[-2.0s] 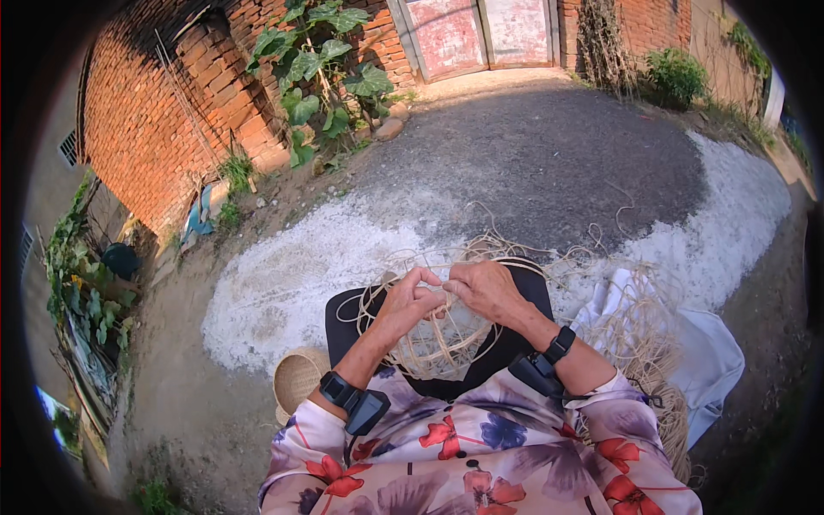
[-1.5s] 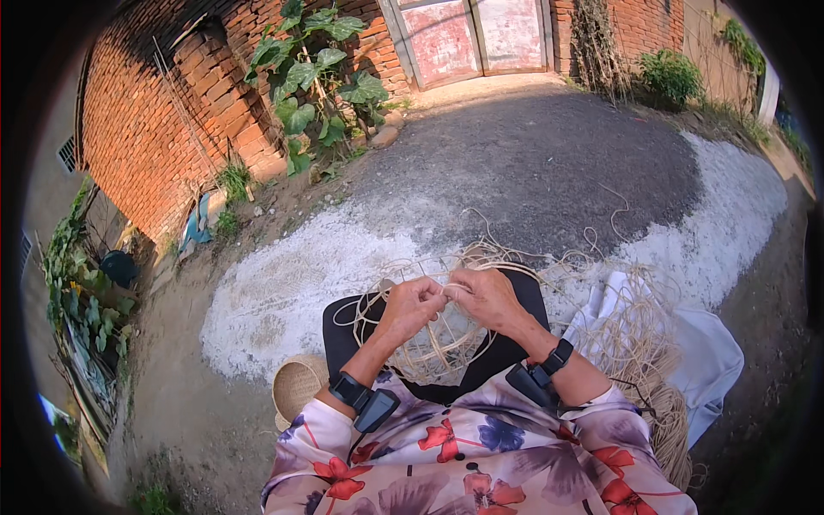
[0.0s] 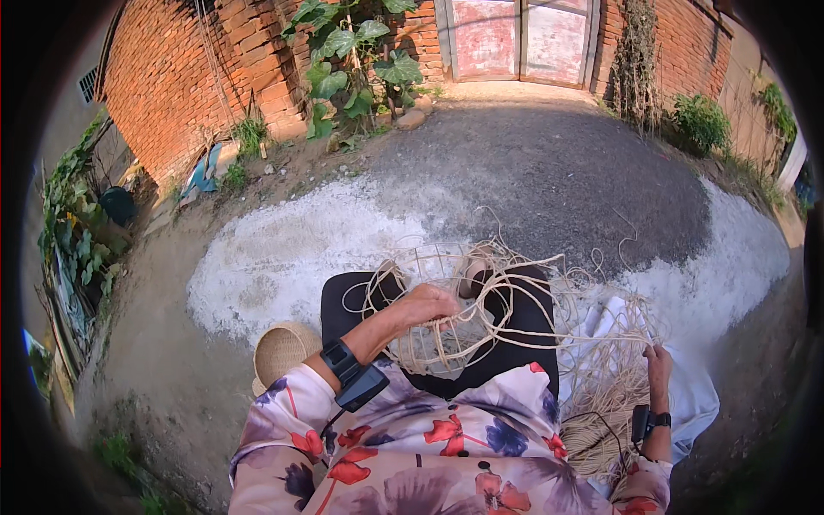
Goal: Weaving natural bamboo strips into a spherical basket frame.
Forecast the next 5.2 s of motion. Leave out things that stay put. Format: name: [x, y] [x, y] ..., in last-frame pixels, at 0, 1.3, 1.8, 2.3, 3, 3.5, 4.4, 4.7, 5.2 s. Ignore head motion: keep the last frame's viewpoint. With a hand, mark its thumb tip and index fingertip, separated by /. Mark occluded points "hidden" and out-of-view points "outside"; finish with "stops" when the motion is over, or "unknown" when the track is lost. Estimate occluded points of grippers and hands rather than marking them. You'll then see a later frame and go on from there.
long bamboo weaving strip: [547, 335] [540, 300] [483, 288] [487, 298] [471, 291] [484, 304] [565, 320] [535, 329] [538, 331]
left hand: [459, 309]/[456, 318] [454, 309]/[452, 313] [453, 317]/[457, 316] [456, 319]/[460, 317] [458, 312]/[458, 315] [460, 321]/[462, 321] [453, 294]/[444, 293] [449, 294]/[440, 299] [452, 295]/[446, 290]
right hand: [649, 347]/[645, 354] [637, 371]/[641, 371] [476, 304]/[475, 295] [489, 316]/[490, 309] [470, 301]/[470, 297] [480, 335]/[484, 324] [710, 345]/[709, 345] [623, 339]/[628, 325] [580, 338]/[576, 353]

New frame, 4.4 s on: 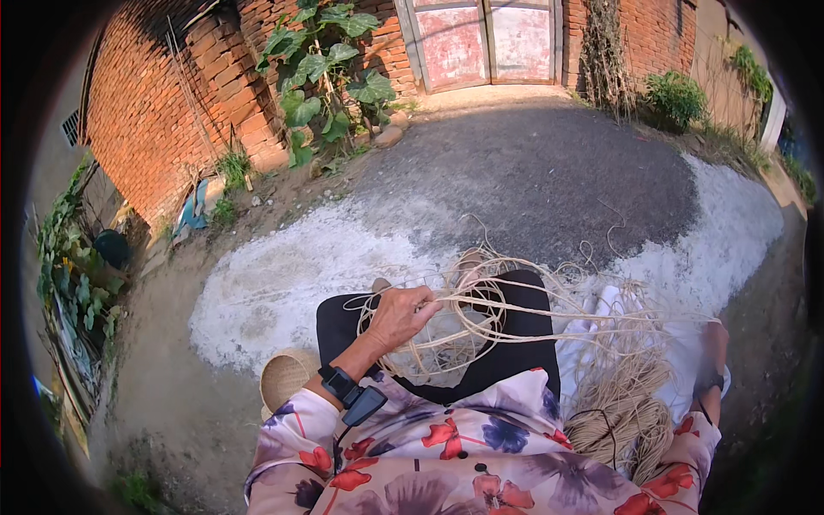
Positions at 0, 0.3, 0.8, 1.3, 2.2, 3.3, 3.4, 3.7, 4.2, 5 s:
spherical bamboo basket frame: [434, 330] [429, 326] [433, 329] [432, 327] [437, 331] [434, 312] [431, 310] [435, 306] [423, 266] [360, 233]
long bamboo weaving strip: [560, 315] [529, 329] [529, 330] [532, 333] [502, 297] [457, 338] [439, 334] [453, 313] [469, 311] [493, 307]
left hand: [439, 305]/[431, 305] [436, 305]/[428, 311] [438, 305]/[433, 301] [442, 303]/[435, 301] [446, 301]/[442, 313] [435, 268]/[426, 280] [436, 269]/[425, 281] [440, 271]/[428, 282] [398, 224]/[392, 242] [317, 197]/[318, 215]
right hand: [710, 319]/[709, 319] [618, 326]/[622, 312] [571, 332]/[569, 347] [629, 351]/[632, 350] [514, 323]/[516, 310] [465, 349]/[470, 343] [449, 345]/[453, 338] [458, 352]/[459, 345] [484, 342]/[488, 335] [606, 356]/[605, 361]

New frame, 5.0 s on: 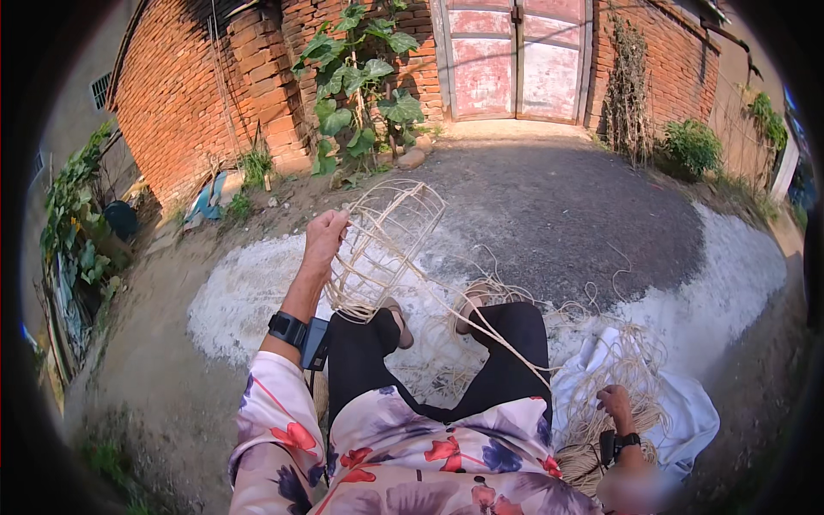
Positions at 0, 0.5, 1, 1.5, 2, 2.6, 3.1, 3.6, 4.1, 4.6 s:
spherical bamboo basket frame: [382, 250] [428, 266] [416, 271] [437, 334] [433, 351] [437, 351] [437, 353] [436, 353] [430, 354] [430, 355]
long bamboo weaving strip: [496, 337] [479, 298] [503, 350] [478, 346] [456, 311] [492, 326] [492, 329] [492, 321] [477, 316] [474, 320]
left hand: [346, 208]/[345, 226] [390, 227]/[393, 246] [388, 235]/[386, 251] [438, 300]/[427, 305] [446, 328]/[440, 330] [451, 325]/[438, 329] [453, 329]/[439, 333] [453, 332]/[443, 332] [455, 333]/[451, 324] [446, 338]/[453, 327]
right hand: [600, 394]/[599, 399] [505, 317]/[496, 331] [625, 377]/[635, 374] [482, 351]/[488, 357] [444, 304]/[451, 308] [483, 385]/[480, 381] [468, 388]/[458, 389] [467, 386]/[458, 386] [460, 359]/[461, 342] [459, 347]/[463, 339]

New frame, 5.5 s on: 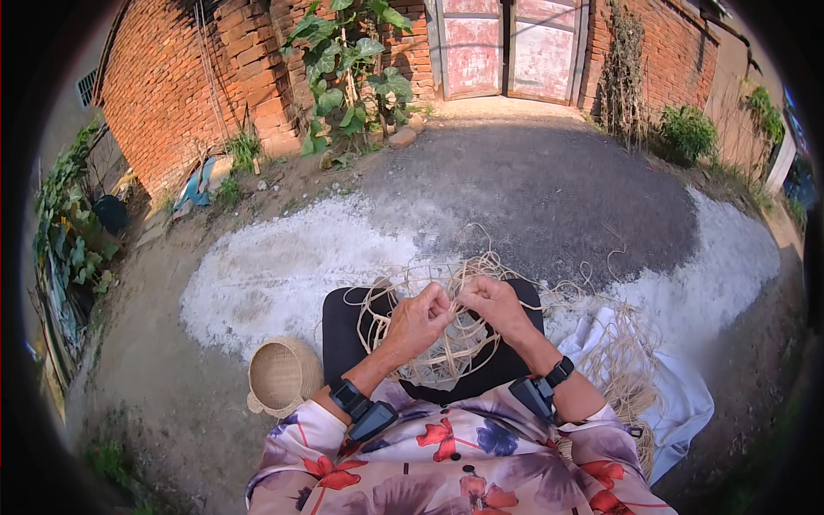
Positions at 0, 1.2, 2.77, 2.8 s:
long bamboo weaving strip: [469, 296] [517, 337] [492, 295] [492, 295]
right hand: [462, 296]/[466, 294] [566, 338]/[562, 354] [512, 335]/[506, 326] [489, 334]/[480, 323]

